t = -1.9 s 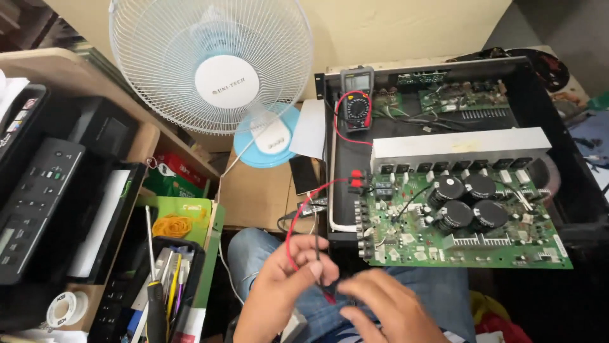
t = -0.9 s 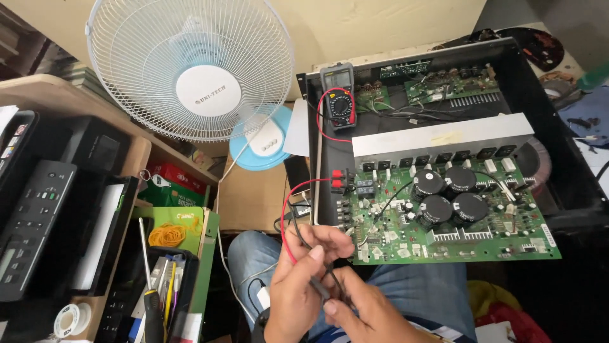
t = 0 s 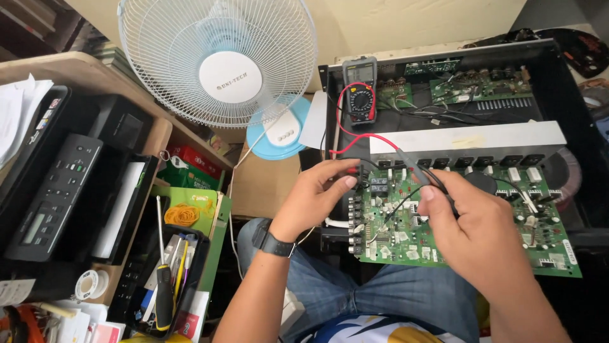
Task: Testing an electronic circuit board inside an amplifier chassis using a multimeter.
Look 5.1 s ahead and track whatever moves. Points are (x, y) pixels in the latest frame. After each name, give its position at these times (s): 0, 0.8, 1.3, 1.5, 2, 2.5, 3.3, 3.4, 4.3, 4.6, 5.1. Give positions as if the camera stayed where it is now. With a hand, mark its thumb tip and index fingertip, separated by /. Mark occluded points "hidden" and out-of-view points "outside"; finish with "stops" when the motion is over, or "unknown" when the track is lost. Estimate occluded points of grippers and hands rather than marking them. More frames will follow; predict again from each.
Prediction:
red multimeter probe: (419, 177) (423, 182) (426, 184) (427, 184) (425, 191) (429, 195) (428, 197) (428, 197) (430, 198) (430, 194) (427, 201)
black multimeter probe: (440, 189) (443, 192) (446, 195) (447, 195) (444, 200) (447, 202) (447, 204) (447, 205) (448, 204) (448, 201) (445, 208)
left hand: (352, 180)/(360, 163) (344, 180)/(354, 167) (344, 181)/(355, 167) (344, 181)/(355, 167) (344, 179)/(355, 167) (341, 184)/(351, 171) (371, 203)/(369, 200) (369, 204)/(368, 198) (346, 202)/(351, 196) (367, 219)/(364, 199) (381, 228)/(369, 194)
right hand: (430, 193)/(417, 199) (433, 197)/(419, 192) (437, 199)/(421, 191) (437, 200)/(421, 193) (436, 205)/(424, 214) (440, 207)/(432, 227) (439, 210)/(427, 219) (440, 210)/(430, 225) (444, 212)/(426, 213) (445, 210)/(427, 205) (443, 214)/(423, 208)

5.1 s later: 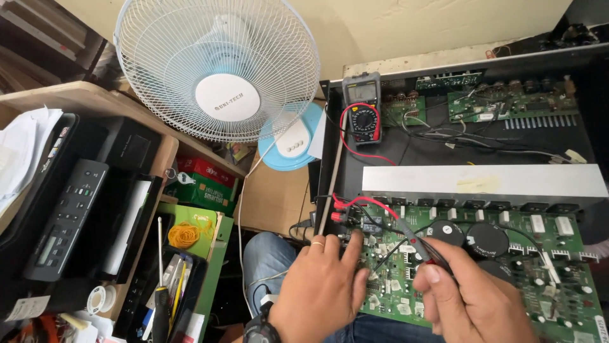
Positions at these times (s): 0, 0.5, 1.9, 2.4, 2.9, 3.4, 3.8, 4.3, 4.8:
red multimeter probe: (420, 249) (419, 249) (439, 238) (431, 242) (427, 241) (425, 245) (416, 259) (422, 258) (434, 245)
black multimeter probe: (439, 259) (438, 258) (455, 246) (450, 247) (445, 249) (440, 251) (442, 272) (446, 269) (458, 255)
right hand: (434, 268)/(415, 255) (434, 270)/(414, 260) (447, 255)/(435, 234) (437, 256)/(427, 236) (434, 256)/(423, 236) (433, 266)/(425, 245) (427, 272)/(413, 262) (430, 271)/(418, 248) (448, 262)/(437, 228)

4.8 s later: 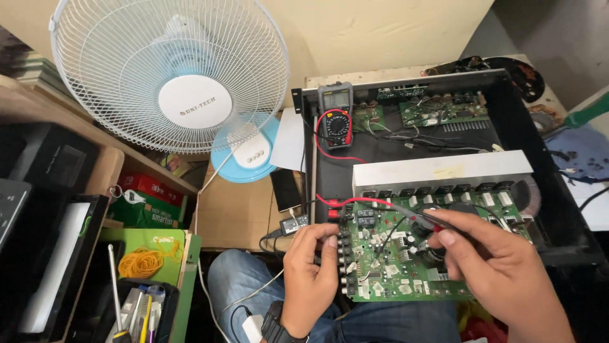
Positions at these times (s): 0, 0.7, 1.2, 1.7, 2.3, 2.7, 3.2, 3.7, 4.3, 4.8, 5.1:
red multimeter probe: (432, 226) (388, 246) (351, 233) (378, 194) (421, 185) (423, 188) (430, 189) (437, 194) (435, 197) stops
black multimeter probe: (455, 231) (425, 266) (413, 258) (520, 180) (486, 193) (475, 194) (475, 201) (471, 203) (466, 199) (462, 199) (466, 196)
left hand: (332, 238)/(338, 230) (393, 230)/(406, 229) (347, 213)/(371, 208) (392, 198)/(399, 195) (433, 185)/(436, 179) (433, 185)/(437, 178) (436, 185)/(439, 185) (434, 197)/(443, 188) (436, 197)/(443, 188) (435, 199)/(440, 190) (432, 200)/(438, 191)
right hand: (449, 237)/(431, 212) (399, 269)/(390, 236) (425, 270)/(406, 259) (513, 187)/(505, 178) (484, 198)/(477, 188) (475, 199)/(466, 189) (468, 208)/(463, 187) (466, 210)/(463, 190) (463, 208)/(455, 187) (470, 206)/(452, 189) (466, 204)/(459, 185)

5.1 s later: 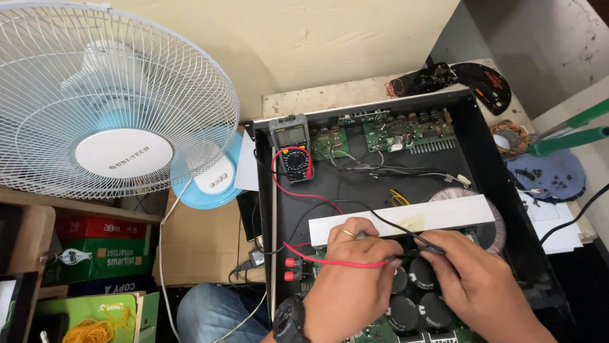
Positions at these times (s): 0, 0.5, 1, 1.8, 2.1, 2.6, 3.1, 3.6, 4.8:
black multimeter probe: (430, 250) (430, 250) (425, 246) (424, 249) (422, 248) (423, 243) (428, 246) (424, 245) (415, 249)
left hand: (393, 264)/(399, 255) (395, 262)/(401, 255) (395, 268)/(403, 258) (393, 265)/(402, 260) (393, 267)/(404, 258) (386, 262)/(397, 256) (382, 260)/(395, 257) (374, 261)/(393, 255) (379, 262)/(395, 254)
right hand: (430, 258)/(422, 237) (429, 259)/(422, 237) (429, 255)/(421, 241) (424, 256)/(418, 238) (421, 255)/(414, 239) (425, 250)/(418, 236) (430, 251)/(420, 238) (426, 251)/(417, 237) (417, 254)/(410, 242)

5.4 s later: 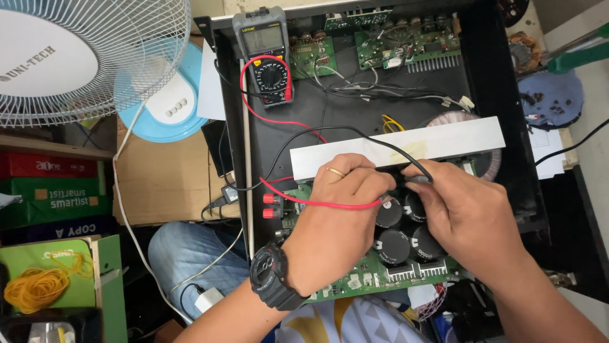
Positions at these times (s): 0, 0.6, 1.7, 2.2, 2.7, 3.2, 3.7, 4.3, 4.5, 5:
left hand: (370, 196)/(392, 186) (369, 196)/(392, 186) (388, 198)/(397, 186) stops

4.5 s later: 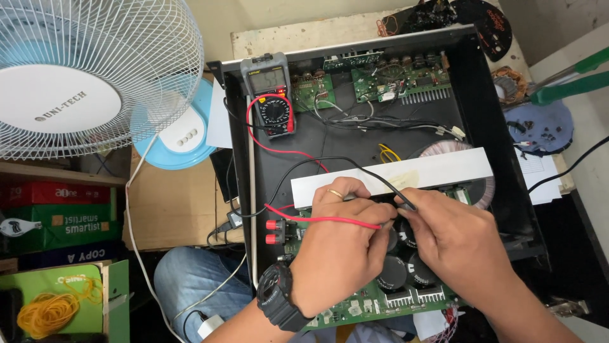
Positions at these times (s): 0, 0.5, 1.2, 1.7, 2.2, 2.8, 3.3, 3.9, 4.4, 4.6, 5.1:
red multimeter probe: (386, 225) (386, 225) (384, 222) (316, 241) (219, 279) (203, 330) outside (331, 318) (331, 324) (329, 325) (343, 312)
black multimeter probe: (406, 207) (405, 207) (405, 205) (426, 204) (419, 249) (433, 312) (439, 335) (426, 341) (413, 325) (415, 314) (403, 306)
left hand: (386, 226)/(394, 219) (387, 226)/(394, 218) (386, 225)/(393, 220) (324, 244)/(332, 235) (224, 280)/(226, 277) (224, 322)/(234, 303) (298, 340)/(315, 325) (311, 309)/(347, 298) (335, 310)/(359, 290) (337, 307)/(359, 286) (345, 299)/(361, 280)
right hand: (411, 211)/(403, 196) (411, 211)/(403, 195) (409, 209)/(404, 195) (426, 211)/(420, 199) (409, 245)/(396, 231) (424, 328)/(430, 307) outside/(430, 332) outside outside outside/(408, 337) outside/(403, 329)

